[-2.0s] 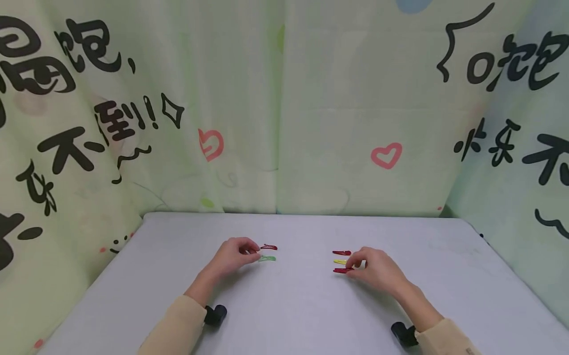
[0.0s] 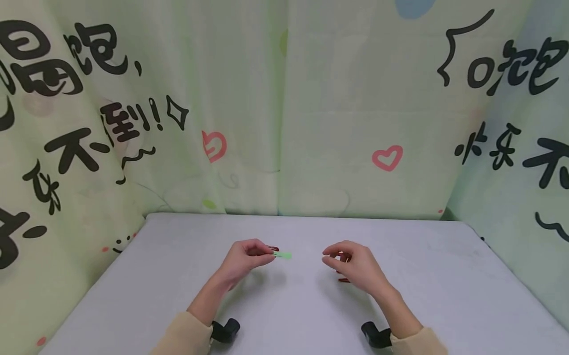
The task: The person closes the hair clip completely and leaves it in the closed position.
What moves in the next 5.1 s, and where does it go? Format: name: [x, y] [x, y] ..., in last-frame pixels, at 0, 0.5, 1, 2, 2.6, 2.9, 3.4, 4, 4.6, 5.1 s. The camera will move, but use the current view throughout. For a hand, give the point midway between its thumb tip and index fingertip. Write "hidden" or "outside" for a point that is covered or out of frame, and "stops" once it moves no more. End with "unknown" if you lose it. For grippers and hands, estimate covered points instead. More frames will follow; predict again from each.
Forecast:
green snap hair clip: [282, 254] [291, 252] [298, 256] [297, 258] [296, 259] [297, 257] [297, 257] [300, 257] [306, 251] [324, 254]
left hand: [282, 255] [289, 253] [297, 256] [298, 257] [297, 257] [298, 256] [297, 254] [297, 252] [288, 244] [277, 236]
right hand: [330, 256] [312, 254] [313, 256] [312, 258] [311, 259] [311, 259] [309, 258] [311, 258] [320, 253] [336, 257]

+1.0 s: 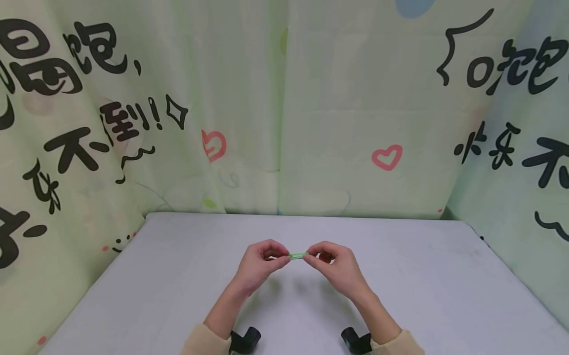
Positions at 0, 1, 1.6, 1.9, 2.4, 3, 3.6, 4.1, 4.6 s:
green snap hair clip: [298, 255] [297, 258] [296, 258] [296, 256] [297, 256] [300, 256] [306, 251] [324, 254] [335, 264]
left hand: [297, 255] [297, 256] [297, 256] [297, 255] [296, 253] [296, 252] [288, 243] [277, 236] [269, 236]
right hand: [313, 255] [312, 257] [310, 258] [310, 258] [309, 258] [311, 257] [320, 252] [335, 256] [347, 265]

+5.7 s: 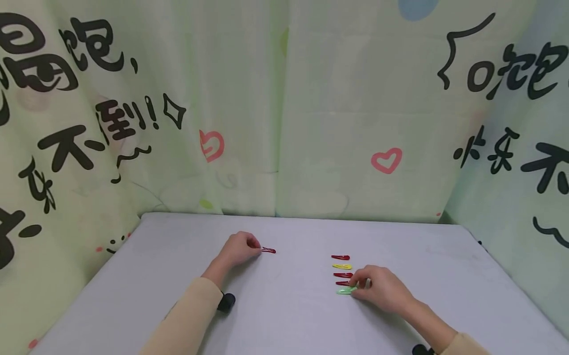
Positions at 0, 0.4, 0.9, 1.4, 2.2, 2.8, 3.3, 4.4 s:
red snap hair clip: [268, 250] [267, 250] [265, 247] [270, 244] [278, 245] [290, 255] [293, 257] [292, 260]
left hand: [267, 249] [267, 249] [266, 247] [272, 245] [277, 245] [288, 252] [293, 255] [294, 258]
right hand: [357, 288] [359, 290] [356, 277] [347, 265] [326, 255] [310, 254] [307, 256] [307, 261]

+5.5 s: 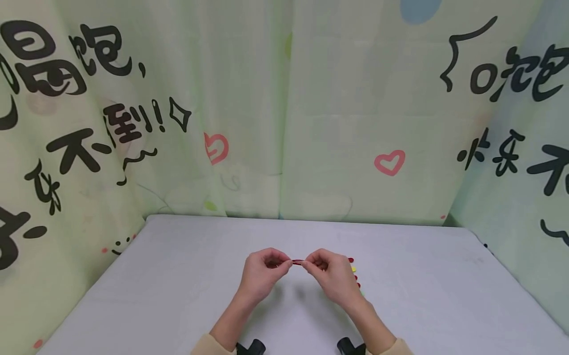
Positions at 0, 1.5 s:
red snap hair clip: [298, 262] [313, 260]
left hand: [299, 260] [286, 249]
right hand: [311, 263] [325, 263]

